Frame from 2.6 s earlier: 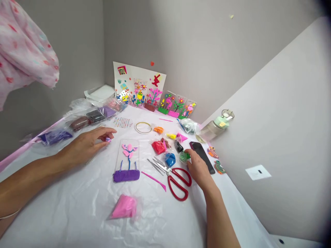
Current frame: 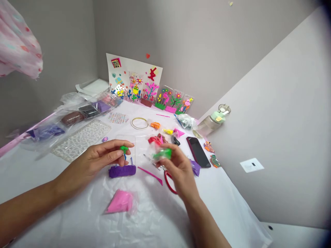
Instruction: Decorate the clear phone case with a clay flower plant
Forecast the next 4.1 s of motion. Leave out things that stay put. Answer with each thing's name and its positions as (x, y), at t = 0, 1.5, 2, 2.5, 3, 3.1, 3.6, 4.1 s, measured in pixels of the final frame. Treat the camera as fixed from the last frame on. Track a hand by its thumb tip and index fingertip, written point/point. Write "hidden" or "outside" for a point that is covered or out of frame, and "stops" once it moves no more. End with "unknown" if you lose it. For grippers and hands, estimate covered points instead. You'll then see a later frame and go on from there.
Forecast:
small plastic bag of green clay: (164, 154) (178, 154) stops
small lump of green clay: (124, 149) (132, 169) (138, 165) stops
left hand: (124, 150)/(130, 148) (133, 168)/(131, 170) (121, 146)/(126, 143) (120, 141)/(117, 150) (121, 146)/(114, 150) (118, 141)/(114, 149) (118, 141)/(114, 149) (120, 145)/(117, 147)
right hand: (161, 157)/(162, 147) (132, 171)/(127, 170) (140, 164)/(135, 164) (139, 162)/(134, 162) stops

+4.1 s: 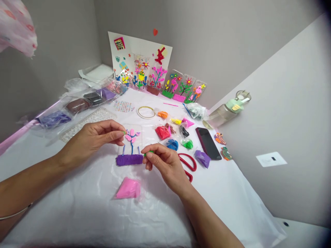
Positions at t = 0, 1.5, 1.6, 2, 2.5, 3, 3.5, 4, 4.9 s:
small lump of green clay: (148, 154) (153, 153) (153, 153) (158, 156) (151, 163) (153, 165) (153, 165) (151, 164) (154, 162)
green clay leaf: hidden (129, 143) (130, 142) (133, 148) (138, 156) (140, 157) (139, 156) (139, 156) (125, 144)
left hand: (126, 134)/(123, 135) (130, 143)/(133, 143) (130, 144)/(133, 142) (134, 149)/(132, 150) (140, 155)/(137, 158) (140, 155)/(137, 159) (140, 156)/(136, 159) (141, 155)/(136, 159) (129, 141)/(129, 142)
right hand: (145, 152)/(141, 153) (145, 151)/(146, 157) (145, 151)/(146, 157) (141, 155)/(151, 163) (138, 161)/(133, 153) (139, 160)/(136, 158) (139, 160)/(136, 158) (139, 159)/(136, 159) (142, 157)/(139, 160)

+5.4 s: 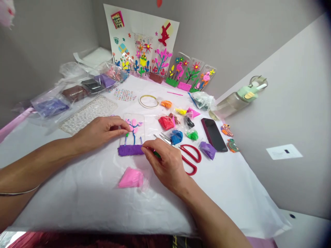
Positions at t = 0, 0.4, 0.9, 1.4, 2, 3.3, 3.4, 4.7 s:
small lump of green clay: (156, 154) (156, 154) (157, 155) (156, 155) (154, 154) (143, 147) (141, 148) (146, 148)
left hand: (130, 131)/(130, 133) (129, 131)/(129, 132) (126, 129)/(129, 124) (126, 132)/(131, 131) (129, 129)/(128, 122) (142, 150)/(145, 149) (140, 149)/(143, 150) (126, 120)/(124, 122)
right hand: (144, 147)/(140, 150) (143, 148)/(140, 151) (144, 149)/(140, 152) (144, 149)/(141, 152) (143, 149)/(140, 152) (140, 149)/(142, 131) (138, 148)/(141, 132) (145, 142)/(144, 142)

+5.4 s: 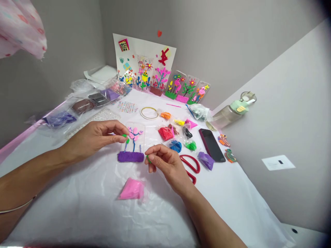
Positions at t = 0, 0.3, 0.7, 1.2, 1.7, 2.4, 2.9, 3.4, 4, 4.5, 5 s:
green clay leaf: (125, 136) (124, 136) (122, 135) (123, 139) (126, 144) (126, 145) (125, 146) (125, 146) (125, 145) (125, 143) (124, 141)
left hand: (127, 137)/(126, 137) (126, 132)/(121, 138) (126, 132)/(122, 138) (126, 136)/(122, 142) (127, 144)/(125, 145) (126, 145)/(124, 147) (126, 144)/(123, 147) (127, 143)/(120, 143) (127, 142)/(121, 144) (126, 139)/(125, 142) (125, 137)/(125, 140)
right hand: (146, 154)/(145, 156) (147, 154)/(146, 156) (147, 154)/(146, 156) (147, 154)/(145, 156) (146, 155)/(144, 157) (145, 156)/(143, 158) (145, 157)/(143, 159) (144, 157)/(143, 159) (145, 157)/(143, 158) (141, 160)/(137, 162) (143, 153)/(131, 151)

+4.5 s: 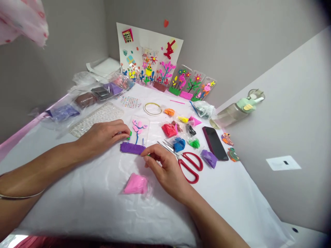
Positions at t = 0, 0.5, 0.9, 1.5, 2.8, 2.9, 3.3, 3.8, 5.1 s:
small lump of green clay: hidden hidden hidden hidden (141, 144) (140, 144) (161, 156) hidden (152, 137)
green clay leaf: hidden hidden hidden hidden hidden hidden (128, 122) (128, 124) (134, 130)
left hand: (129, 135)/(128, 137) (129, 132)/(128, 136) (130, 132)/(133, 134) (130, 133)/(131, 134) (138, 146)/(141, 145) (136, 146)/(139, 147) (127, 124)/(132, 124) (133, 127)/(134, 127) (133, 127)/(129, 139)
right hand: (146, 156)/(141, 158) (147, 149)/(135, 147) (149, 147)/(137, 143) (139, 144)/(130, 139) (138, 145)/(142, 141) (136, 146)/(141, 142) (158, 153)/(156, 153) (140, 126)/(136, 127) (130, 130)/(129, 130)

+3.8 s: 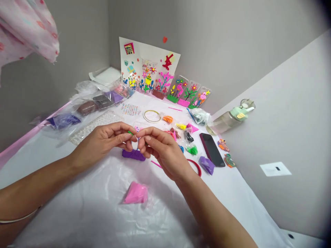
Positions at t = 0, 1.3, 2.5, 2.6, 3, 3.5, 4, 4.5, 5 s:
green clay leaf: (130, 133) (135, 138) (134, 143) (134, 143) (134, 142) (134, 141) hidden hidden hidden
left hand: (135, 136)/(136, 136) (134, 136)/(130, 147) (127, 141)/(128, 143) (127, 141)/(128, 143) (128, 138)/(128, 141) (128, 139)/(128, 141) (129, 140)/(133, 142) (129, 140)/(132, 142) (129, 142)/(131, 145)
right hand: (142, 136)/(138, 137) (132, 139)/(131, 138) (137, 142)/(133, 141) (137, 142)/(133, 141) (136, 141)/(134, 140) (136, 140)/(134, 139) (135, 139)/(132, 140) (139, 142)/(135, 142) (138, 143)/(134, 145)

